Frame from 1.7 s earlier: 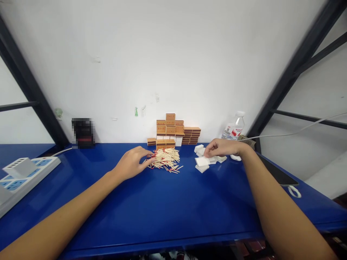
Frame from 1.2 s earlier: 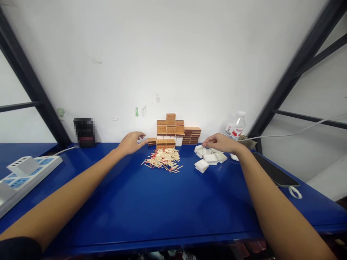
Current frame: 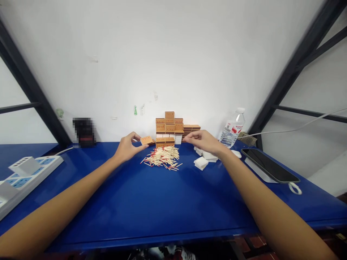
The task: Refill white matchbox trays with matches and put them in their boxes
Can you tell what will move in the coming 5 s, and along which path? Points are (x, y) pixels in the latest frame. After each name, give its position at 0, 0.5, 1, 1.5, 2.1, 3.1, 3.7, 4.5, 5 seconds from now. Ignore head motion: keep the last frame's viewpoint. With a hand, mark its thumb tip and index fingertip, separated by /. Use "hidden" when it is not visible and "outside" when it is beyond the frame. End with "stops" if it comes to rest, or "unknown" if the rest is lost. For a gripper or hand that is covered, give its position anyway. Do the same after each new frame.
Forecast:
orange matchbox sleeve: (146, 140) (154, 150) (164, 147) (191, 121) (186, 123) stops
white matchbox tray: hidden (148, 152) (152, 150) (152, 150) (151, 150) (154, 153) (178, 141) (180, 147) (180, 146)
bunch of red-tipped matches: hidden hidden (153, 149) (152, 149) (151, 149) (155, 153) (178, 140) (179, 151) (179, 151)
left hand: (148, 146)/(141, 141) (157, 156)/(152, 148) (155, 156)/(152, 148) (153, 155)/(150, 147) (152, 155)/(149, 147) (156, 160)/(154, 150) (151, 157)/(149, 149) (147, 154)/(145, 151) (146, 153)/(144, 151)
right hand: (183, 140)/(183, 142) (164, 147)/(163, 149) (167, 148)/(171, 152) (194, 121)/(196, 125) (187, 123)/(192, 125) (162, 144)/(166, 154) (179, 137)/(183, 145) (183, 150)/(186, 151) (184, 149)/(186, 149)

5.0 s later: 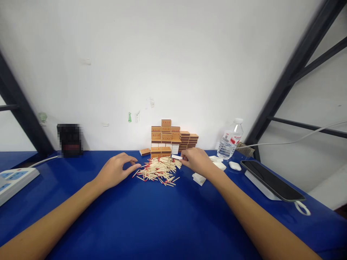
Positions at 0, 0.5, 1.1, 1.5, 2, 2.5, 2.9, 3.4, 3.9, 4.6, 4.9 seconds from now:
white matchbox tray: (177, 157) (186, 149) (210, 160) (208, 168) stops
orange matchbox sleeve: (145, 152) (145, 152) (145, 150) (141, 151) (154, 161) (162, 158) (163, 159) (192, 135) stops
white matchbox tray: hidden hidden hidden hidden (143, 165) (152, 161) (151, 163) (148, 161) (151, 164) (152, 165) (154, 165)
bunch of red-tipped matches: hidden hidden hidden hidden (143, 165) (152, 160) (151, 162) (148, 160) (151, 162) (152, 163) (154, 165)
left hand: (140, 166)/(138, 163) (139, 164)/(138, 161) (148, 155)/(144, 149) (142, 155)/(139, 152) (155, 168)/(155, 157) (152, 168)/(150, 157) (151, 167)/(150, 157) (146, 165)/(145, 157) (149, 169)/(149, 159) (149, 171)/(148, 161) (152, 172)/(152, 160)
right hand: (182, 160)/(184, 161) (192, 152)/(193, 153) (215, 159)/(216, 161) (207, 146)/(208, 149) (160, 159)/(162, 167) (167, 158)/(170, 163) (167, 154)/(173, 163) (194, 134)/(198, 143) (198, 132)/(200, 138) (195, 134)/(198, 133) (162, 155)/(163, 161)

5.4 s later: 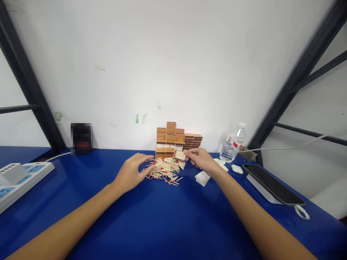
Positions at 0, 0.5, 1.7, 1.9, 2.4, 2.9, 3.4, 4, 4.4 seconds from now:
white matchbox tray: (180, 155) (179, 156) (195, 146) (205, 147) (215, 156) (215, 160) hidden hidden hidden
bunch of red-tipped matches: (179, 155) (179, 162) (180, 164) hidden hidden hidden hidden hidden hidden
left hand: (155, 166)/(155, 157) (151, 164)/(151, 156) (146, 158)/(146, 159) (146, 158)/(146, 159) (147, 160)/(147, 162) (141, 155)/(141, 159) (141, 158)/(140, 159) stops
right hand: (181, 151)/(186, 160) (182, 158)/(184, 162) (200, 147)/(200, 148) (209, 146)/(210, 149) (221, 157)/(224, 162) (213, 150)/(213, 154) (192, 155)/(192, 158) (186, 157)/(187, 161) (185, 165)/(190, 166)

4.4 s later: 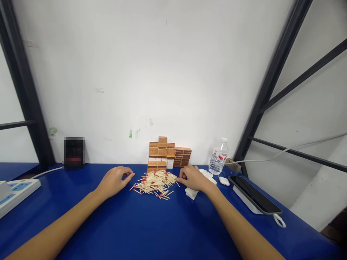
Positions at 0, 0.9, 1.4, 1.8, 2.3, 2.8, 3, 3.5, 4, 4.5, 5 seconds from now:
right hand: (176, 179)/(180, 180) (179, 184)/(178, 182) (176, 177)/(174, 179) (172, 172)/(173, 175) (171, 184)/(172, 184) (178, 176)/(181, 179) (179, 177)/(181, 179) stops

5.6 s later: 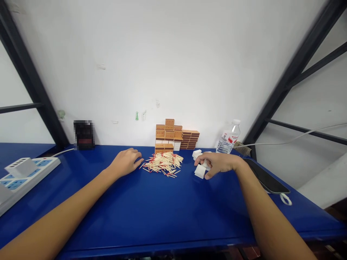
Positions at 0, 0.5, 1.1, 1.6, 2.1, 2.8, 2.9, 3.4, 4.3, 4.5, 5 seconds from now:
white matchbox tray: (200, 170) (182, 163) (168, 186) stops
red-tipped match: hidden hidden hidden hidden hidden (171, 175) (172, 173) (175, 172) (167, 186) stops
left hand: (143, 159)/(140, 160) (152, 161)/(150, 159) (163, 195)/(162, 180) (164, 195)/(160, 184) (164, 191)/(167, 177) (164, 192)/(164, 184) stops
right hand: (206, 179)/(196, 167) (184, 171)/(183, 164) (181, 170)/(181, 168) (182, 173)/(181, 175) (180, 169)/(181, 171) (170, 178)/(174, 179) (172, 175)/(175, 175) (177, 174)/(180, 175) (170, 185)/(172, 187) (170, 186)/(170, 188) (176, 173)/(175, 172)

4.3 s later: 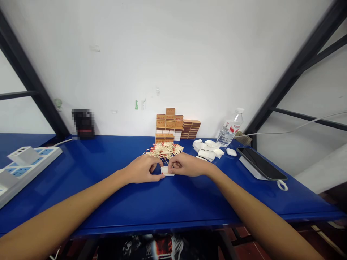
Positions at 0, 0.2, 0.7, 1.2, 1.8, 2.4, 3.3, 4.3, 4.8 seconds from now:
red-tipped match: hidden hidden (173, 161) (173, 162) (167, 170) (166, 172) stops
red-tipped match: hidden hidden hidden hidden hidden hidden (165, 160) (170, 168) (171, 163)
right hand: (170, 172)/(171, 174) (169, 173)/(170, 175) (176, 161)/(175, 161) (176, 163)/(177, 164) (169, 170)/(171, 171) (172, 171)/(172, 172) (166, 160)/(170, 162) (175, 168)/(175, 169) (174, 163)/(176, 165)

